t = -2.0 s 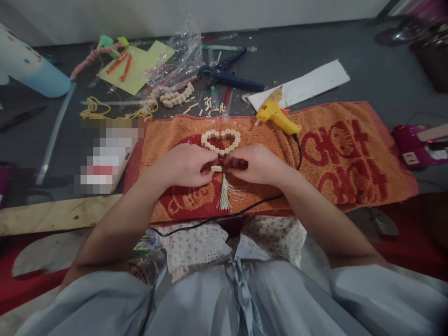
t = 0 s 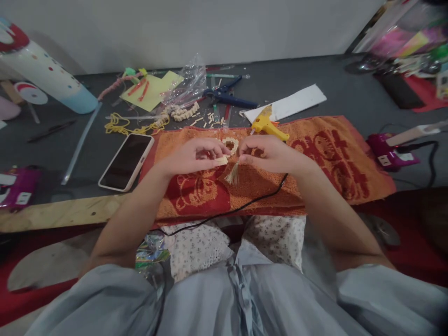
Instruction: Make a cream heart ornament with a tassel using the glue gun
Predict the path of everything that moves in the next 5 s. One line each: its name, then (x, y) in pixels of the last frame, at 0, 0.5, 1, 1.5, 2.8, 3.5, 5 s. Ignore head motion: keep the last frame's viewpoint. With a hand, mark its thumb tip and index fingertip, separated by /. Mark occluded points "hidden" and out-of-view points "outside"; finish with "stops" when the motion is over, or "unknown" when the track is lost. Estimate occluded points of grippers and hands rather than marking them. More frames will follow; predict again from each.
cream beaded heart ornament with tassel: (230, 149) (227, 151) hidden hidden (234, 149) (233, 140) (230, 142)
small cream stick bundle bead: (221, 161) (225, 164) (186, 201) (169, 203) (227, 132) (225, 136) (227, 137)
left hand: (224, 165)/(218, 164) (226, 171)/(226, 169) (191, 206)/(187, 205) (171, 209)/(172, 208) (225, 138)/(231, 142) (226, 141)/(230, 144) (227, 146)/(223, 142)
right hand: (238, 158)/(242, 161) (239, 137)/(240, 136) (173, 157)/(156, 158) (160, 156)/(143, 151) (230, 165)/(245, 173) (223, 126)/(226, 135) (232, 127)/(228, 128)

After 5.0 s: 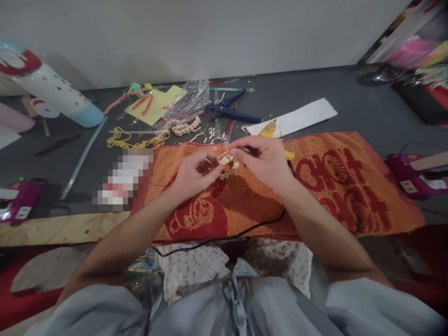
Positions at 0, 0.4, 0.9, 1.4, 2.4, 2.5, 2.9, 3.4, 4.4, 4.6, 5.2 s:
small cream stick bundle bead: (225, 161) (223, 161) (222, 160) (222, 161) (220, 158) (221, 157) (219, 156) (218, 157) (219, 155) (219, 154) (221, 149)
left hand: (226, 169)/(221, 164) (228, 168)/(224, 162) (226, 166)/(223, 159) (225, 166)/(224, 157) (222, 160)/(226, 151) (220, 160)/(225, 151) (216, 164)/(219, 155) (215, 158)/(220, 153) (217, 154)/(211, 155) (216, 152)/(211, 154) (219, 146)/(212, 148)
right hand: (230, 150)/(226, 151) (227, 155)/(227, 159) (224, 160)/(227, 155) (225, 161)/(224, 156) (222, 159)/(223, 157) (222, 158)/(224, 156) (219, 158)/(225, 156) (219, 158)/(223, 156) (223, 156)/(227, 152) (222, 154)/(222, 149) (225, 147)/(217, 145)

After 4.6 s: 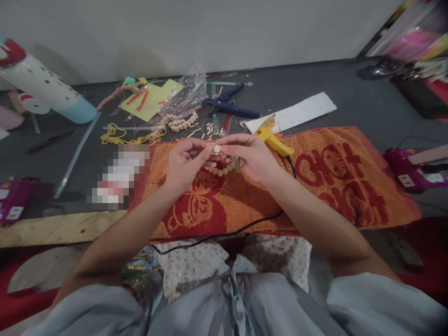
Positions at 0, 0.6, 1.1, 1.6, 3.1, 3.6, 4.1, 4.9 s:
small cream stick bundle bead: (217, 149) (219, 145) (219, 144) (218, 143) (219, 145) (221, 145) (221, 150) (221, 159)
left hand: (214, 147)/(209, 149) (217, 141)/(210, 144) (217, 140)/(210, 143) (217, 141)/(210, 144) (216, 139)/(206, 142) (216, 140)/(206, 144) (218, 152)/(216, 143) (221, 162)/(225, 156)
right hand: (221, 149)/(220, 144) (223, 142)/(215, 140) (220, 141)/(220, 140) (219, 141)/(225, 146) (218, 144)/(214, 144) (221, 145)/(215, 144) (223, 149)/(217, 149) (221, 159)/(219, 162)

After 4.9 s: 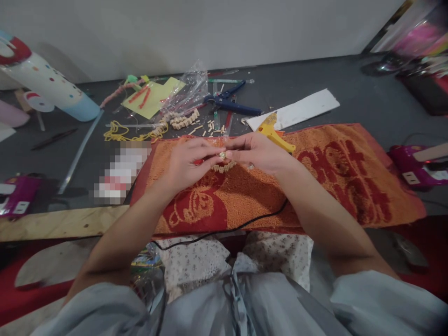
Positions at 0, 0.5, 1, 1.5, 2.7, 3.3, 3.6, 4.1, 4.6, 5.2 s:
small cream stick bundle bead: (222, 155) (221, 154) (220, 154) (221, 154) (220, 156) (225, 158) (229, 164) (231, 165) (226, 157) (220, 153)
yellow hot glue gun: (272, 134) (272, 134) (272, 134) (272, 134) (272, 134) (272, 134) (269, 133) (271, 132) (320, 95) (268, 135)
left hand: (221, 158)/(226, 152) (219, 155)/(222, 151) (219, 156)/(221, 151) (219, 156)/(222, 152) (219, 158)/(221, 154) (224, 162)/(226, 159) (229, 168)/(231, 165) (230, 170)/(233, 167) (226, 163)/(227, 161) (218, 155)/(220, 154)
right hand: (221, 154)/(219, 158) (221, 153)/(221, 160) (222, 154)/(224, 154) (223, 151)/(227, 156) (222, 154)/(226, 158) (277, 120)/(276, 123) (273, 145)/(282, 137) (271, 139)/(278, 135) (314, 100)/(299, 114) (273, 153)/(272, 166)

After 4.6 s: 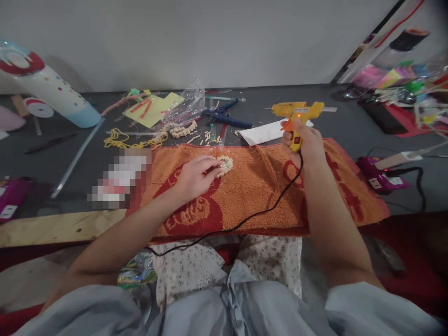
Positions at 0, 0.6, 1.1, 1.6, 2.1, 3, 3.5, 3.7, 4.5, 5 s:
yellow hot glue gun: (296, 115) (256, 142) (252, 145) stops
left hand: (223, 168)/(223, 166) (215, 161)/(217, 161) stops
right hand: (294, 118)/(283, 128) (263, 158)/(262, 171) (258, 161)/(259, 175) (258, 162)/(264, 177) (259, 162)/(260, 175) (260, 162)/(259, 174) (261, 162)/(259, 173) (261, 161)/(259, 173) (259, 163)/(263, 179) (259, 162)/(260, 175)

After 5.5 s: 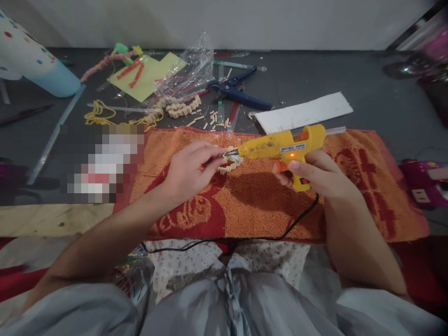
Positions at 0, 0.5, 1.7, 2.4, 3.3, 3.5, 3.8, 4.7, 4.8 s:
right hand: (285, 165)/(278, 178) (287, 165)/(278, 177) (287, 165)/(282, 180) (289, 166)/(281, 179) (291, 167)/(282, 180) (291, 169)/(281, 181) (288, 169)/(281, 182) (288, 168)/(287, 186) (288, 168)/(288, 186)

